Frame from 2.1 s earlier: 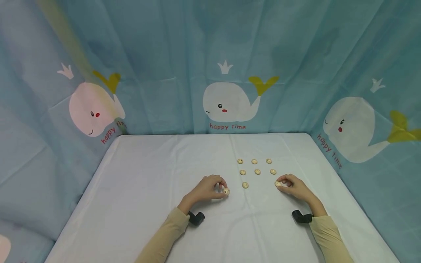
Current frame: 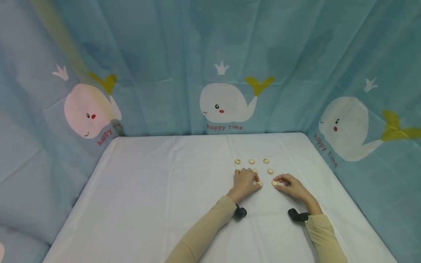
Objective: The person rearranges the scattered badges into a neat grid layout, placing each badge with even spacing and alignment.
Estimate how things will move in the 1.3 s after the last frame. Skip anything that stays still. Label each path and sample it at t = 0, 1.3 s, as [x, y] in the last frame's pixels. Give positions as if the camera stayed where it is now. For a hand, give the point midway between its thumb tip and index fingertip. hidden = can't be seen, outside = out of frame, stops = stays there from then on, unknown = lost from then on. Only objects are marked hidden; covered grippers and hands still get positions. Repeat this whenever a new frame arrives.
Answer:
left hand: [256, 186] [242, 177]

